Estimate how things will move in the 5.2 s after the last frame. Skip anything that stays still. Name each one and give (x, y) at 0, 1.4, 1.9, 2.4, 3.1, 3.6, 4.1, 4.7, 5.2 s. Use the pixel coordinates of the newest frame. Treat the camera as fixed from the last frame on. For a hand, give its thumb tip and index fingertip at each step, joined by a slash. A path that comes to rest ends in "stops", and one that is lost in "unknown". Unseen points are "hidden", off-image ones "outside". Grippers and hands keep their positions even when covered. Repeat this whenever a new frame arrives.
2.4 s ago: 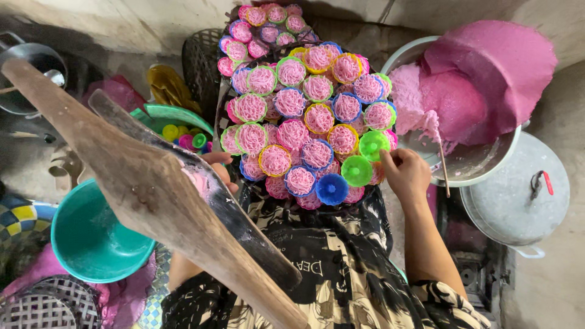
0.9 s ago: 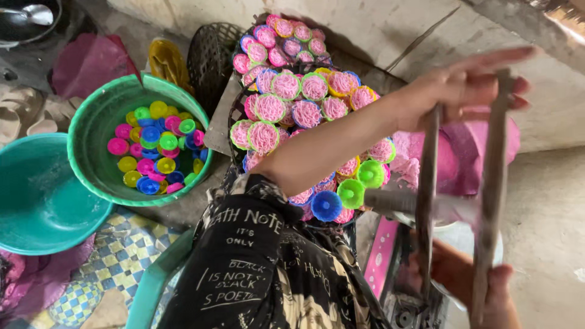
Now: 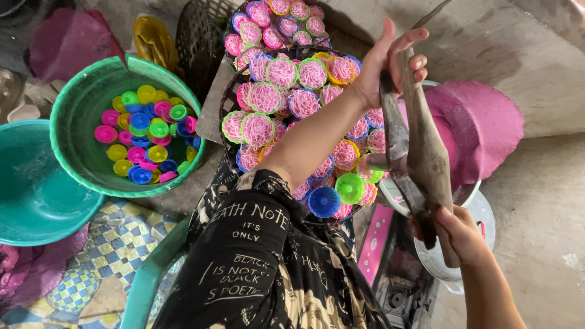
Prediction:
wooden press plunger with white piston: (428, 160) (412, 186) (396, 181) (389, 184) (458, 167) (519, 291) outside (522, 174) (494, 156)
dark wooden press handle with metal barrel: (397, 160) (387, 192) (372, 186) (366, 186) (428, 185) (431, 232) (434, 168) (443, 118) (423, 112)
left hand: (384, 21)/(426, 36) (364, 55)/(420, 68) (345, 52)/(392, 69) (336, 58)/(380, 80) (418, 207)/(435, 176) (405, 221)/(410, 216) (431, 197)/(449, 182) (469, 152)/(479, 131) (446, 147)/(455, 125)
right hand: (445, 211)/(420, 219) (443, 241)/(416, 252) (424, 229)/(408, 239) (416, 234)/(405, 231) (450, 244)/(424, 241) (457, 255)/(482, 244) outside (412, 189)/(416, 177) (379, 169)/(382, 153)

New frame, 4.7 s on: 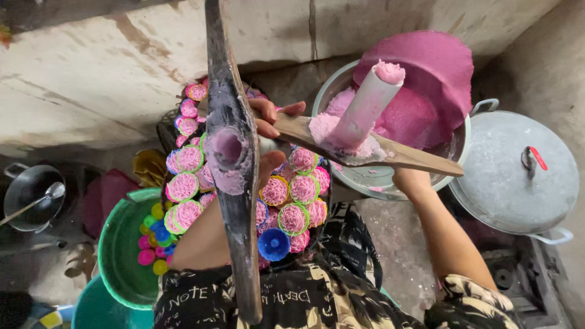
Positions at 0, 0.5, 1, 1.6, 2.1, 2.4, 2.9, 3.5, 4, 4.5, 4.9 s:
wooden press plunger with white piston: (352, 142) (329, 138) (331, 177) (368, 181) (365, 189) (363, 172) (356, 186) (358, 172) (356, 167) (362, 169) (354, 167)
dark wooden press handle with metal barrel: (230, 151) (223, 152) (250, 163) (388, 151) (388, 151) (379, 132) (377, 150) (372, 136) (364, 120) (378, 130) (367, 126)
wooden-handled spatula: hidden hidden (412, 149) (491, 185) (443, 223) (488, 180) (430, 190) (478, 158) (463, 188) (456, 171) (450, 167)
left hand: (289, 155)/(278, 136) (279, 159)/(266, 139) (283, 178)/(278, 154) (369, 149)/(371, 139) (377, 155)/(377, 139) (362, 135)/(358, 125) (362, 148)/(365, 136) (359, 136)/(354, 125) (349, 121)/(350, 107) (359, 135)/(359, 124) (345, 121)/(348, 113)
right hand: (396, 165)/(392, 152) (356, 165)/(351, 148) (425, 162)/(422, 156) (527, 182)/(504, 158) (438, 185)/(438, 169) (498, 162)/(515, 146) (422, 173)/(417, 156) (481, 148)/(496, 127) (438, 163)/(450, 143) (428, 160)/(435, 145) (433, 154)/(445, 140)

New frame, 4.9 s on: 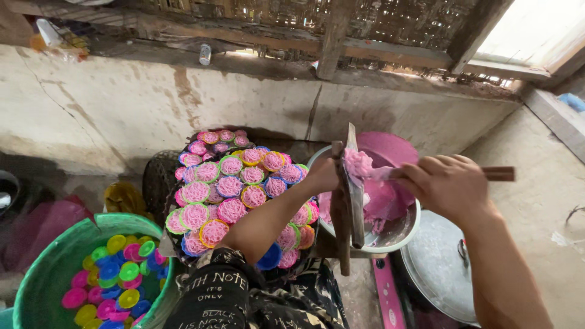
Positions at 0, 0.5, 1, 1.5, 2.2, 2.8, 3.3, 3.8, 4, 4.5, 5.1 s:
wooden press plunger with white piston: (340, 212) (352, 210) (349, 219) (345, 220) (352, 227) (323, 210) (286, 240) (372, 208) (353, 188) (354, 187) (383, 198)
dark wooden press handle with metal barrel: (354, 181) (347, 169) (341, 169) (341, 171) (354, 177) (266, 146) (240, 173) (281, 205) (298, 206) (322, 205) (344, 229)
wooden-handled spatula: (420, 174) (395, 192) (387, 199) (384, 204) (405, 193) (358, 225) stops
left hand: (339, 174)/(341, 170) (346, 165)/(346, 157) (337, 164)/(338, 157) (340, 165)/(338, 159) (352, 174)/(349, 171) (295, 168)/(293, 153) (255, 220)/(267, 186) (289, 223)/(295, 199) (293, 220)/(296, 205) (313, 216)/(312, 200) (319, 153)/(336, 128)
right hand: (407, 181)/(414, 173) (397, 197)/(401, 194) (382, 205)/(393, 199) (381, 206)/(392, 200) (401, 200)/(408, 196) (380, 190)/(376, 182) (334, 244)/(260, 255) (351, 250)/(390, 201) (341, 252)/(362, 209) (355, 266)/(338, 214) (447, 273)/(384, 263)

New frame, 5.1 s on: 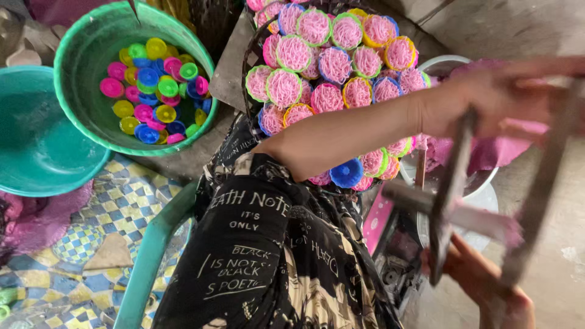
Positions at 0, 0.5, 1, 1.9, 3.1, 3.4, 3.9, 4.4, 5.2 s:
wooden press plunger with white piston: (535, 201) (474, 180) (458, 169) (459, 180) (413, 173) (448, 187) (491, 165) (460, 149) hidden
dark wooden press handle with metal barrel: (448, 196) (422, 177) (415, 165) (405, 180) (384, 171) (413, 195) (471, 165) (441, 162) hidden
left hand: (524, 113)/(575, 82) (440, 23)/(476, 50) (424, 6)/(453, 35) (434, 20)/(496, 32) (372, 20)/(415, 37) (403, 26)/(461, 32) (131, 67)/(173, 61) (99, 73)/(117, 51) (153, 130)/(155, 137)
right hand: (525, 293)/(446, 231) (486, 259)/(437, 207) (469, 249)/(430, 216) (480, 259)/(412, 223) (426, 238)/(415, 224) (450, 278)/(418, 240) (462, 189)/(448, 190) (443, 168)/(443, 178) (389, 133)/(396, 134)

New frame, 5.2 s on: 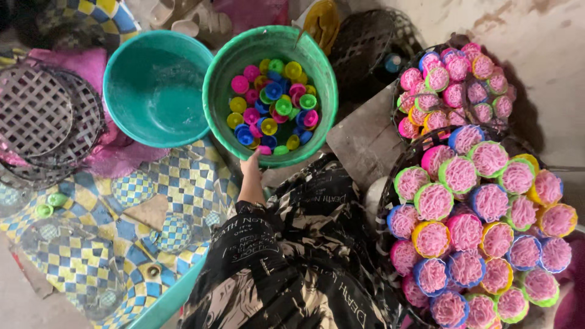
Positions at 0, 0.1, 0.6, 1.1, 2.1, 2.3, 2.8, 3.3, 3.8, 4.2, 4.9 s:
cracked green plastic basin: (270, 96) (272, 95) (215, 92) (221, 140) (252, 139) (251, 144) (247, 146) (248, 149) (246, 148) (250, 146) (254, 149)
stack of colorful plastic molds: hidden hidden hidden hidden (224, 208) (232, 215) (217, 200) (228, 179) (239, 207) (242, 212) (238, 202)
left hand: (256, 143)/(252, 147) (255, 145)/(247, 145) (172, 163)/(165, 157) (113, 227)/(101, 207) (235, 210)/(254, 165) (239, 188)/(252, 156) (218, 193)/(223, 174) (241, 186)/(243, 166) (243, 224)/(241, 180) (237, 228)/(250, 183) (232, 219)/(243, 184)
right hand: (485, 278)/(489, 280) (481, 274)/(485, 274) (366, 308)/(363, 289) (296, 227)/(297, 215) (300, 243)/(300, 230) (298, 243)/(297, 232) (298, 245)/(296, 235) (298, 248)/(297, 236) (296, 248)/(294, 241) (299, 246)/(299, 239) (300, 248)/(300, 241)

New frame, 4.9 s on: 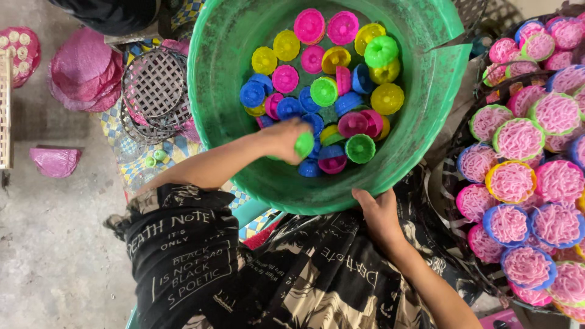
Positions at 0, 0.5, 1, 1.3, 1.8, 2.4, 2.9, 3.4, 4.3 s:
cracked green plastic basin: (325, 88) (327, 88) (333, 90) (329, 91) (320, 86) (285, 92) (337, 70) (363, 51) (363, 51)
stack of colorful plastic molds: (303, 144) (311, 137) (317, 169) (345, 139) (357, 154) (310, 104) (257, 112) (323, 71) outside
small green plastic mold: hidden hidden hidden hidden hidden (305, 104) (247, 111) (312, 73) outside
left hand: (295, 163)/(309, 134) (312, 148)/(326, 106) (310, 181)/(333, 161) (350, 154)/(357, 129) (356, 170)/(365, 128) (307, 106)/(321, 89) (246, 111)/(262, 95) (312, 81)/(324, 54) (567, 129)/outside
right hand: (357, 190)/(357, 185) (357, 190)/(357, 183) (360, 190)/(360, 186) (359, 190)/(359, 186) (357, 182)/(361, 170) (330, 145)/(335, 133) (346, 109)/(348, 108) (330, 74)/(340, 53) outside

